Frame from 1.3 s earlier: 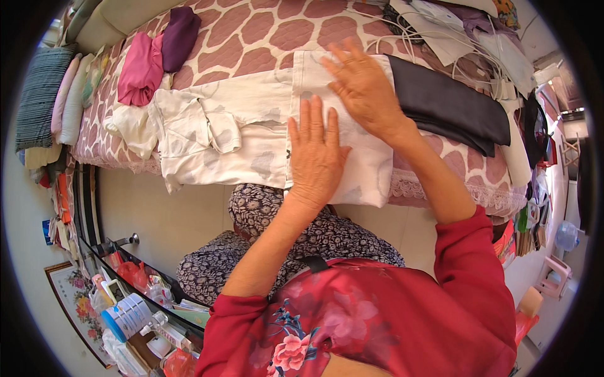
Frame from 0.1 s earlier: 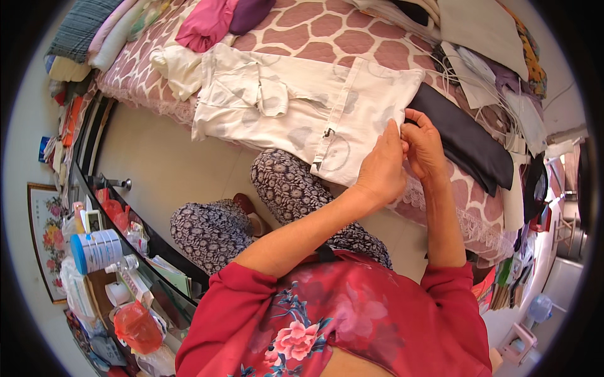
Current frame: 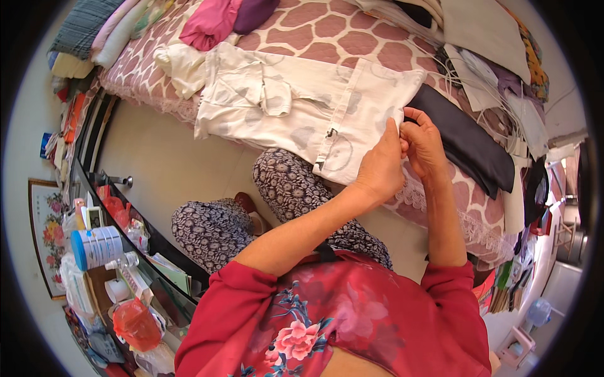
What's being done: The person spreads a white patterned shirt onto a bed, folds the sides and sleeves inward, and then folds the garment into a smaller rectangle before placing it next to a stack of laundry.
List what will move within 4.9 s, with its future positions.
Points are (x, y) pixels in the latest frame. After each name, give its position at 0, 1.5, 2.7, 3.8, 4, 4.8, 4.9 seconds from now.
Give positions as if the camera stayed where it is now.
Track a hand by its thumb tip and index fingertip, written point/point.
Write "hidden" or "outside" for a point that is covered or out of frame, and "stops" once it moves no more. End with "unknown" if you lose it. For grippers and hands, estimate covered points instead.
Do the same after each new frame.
white patterned shirt: (313, 110) (319, 118) (323, 113) (243, 83) (232, 102) (253, 98) (260, 99)
left hand: (402, 166)/(391, 123) (353, 117)/(345, 96) (340, 106)/(338, 72) (217, 48)/(238, 49) (190, 85)/(204, 82) (209, 106)/(204, 115) (210, 108)/(208, 114)
right hand: (404, 124)/(403, 113) (428, 131)/(409, 125) (391, 141)/(405, 124) (222, 32)/(228, 40) (218, 80)/(224, 69) (282, 115)/(301, 94) (284, 118)/(299, 105)

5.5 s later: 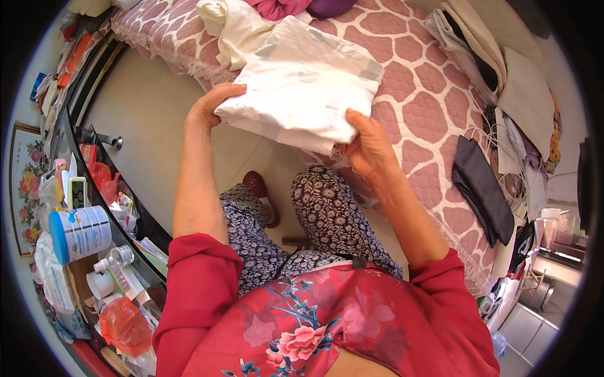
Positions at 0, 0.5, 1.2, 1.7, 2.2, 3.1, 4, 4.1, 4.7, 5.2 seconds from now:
white patterned shirt: (302, 90) (343, 56) (399, 115) (387, 126) (381, 129) (381, 129) (387, 126) (386, 125) (393, 123) (421, 104)
left hand: (243, 85)/(248, 84) (229, 31)/(255, 21) (367, 129)/(364, 93) (346, 163)/(352, 140) (381, 117)/(394, 101) (383, 63)/(388, 50) (361, 145)/(352, 137) (363, 148)/(353, 138) (366, 129)/(361, 124) (390, 78)/(397, 80)
right hand: (345, 109)/(342, 106) (460, 74)/(444, 69) (455, 153)/(449, 143) (374, 166)/(391, 132) (369, 176)/(382, 138) (368, 176)/(381, 139) (439, 167)/(453, 159) (438, 165)/(449, 160) (440, 156)/(425, 160) (481, 116)/(468, 101)

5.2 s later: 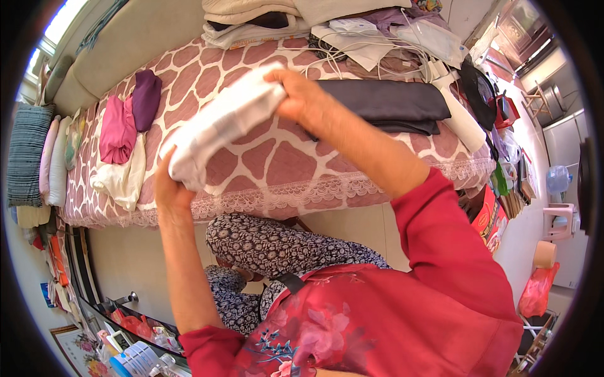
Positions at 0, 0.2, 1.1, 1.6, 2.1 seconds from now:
white patterned shirt: (224, 123) (233, 55) (365, 110) (362, 105) (362, 105)
left hand: (172, 147)/(186, 135) (160, 76)/(179, 64) (339, 148)/(336, 136) (203, 131)/(200, 124) (122, 143)/(118, 134)
right hand: (262, 73)/(257, 71) outside (348, 94)/(349, 68) (350, 105)/(344, 84) (351, 104)/(349, 85)

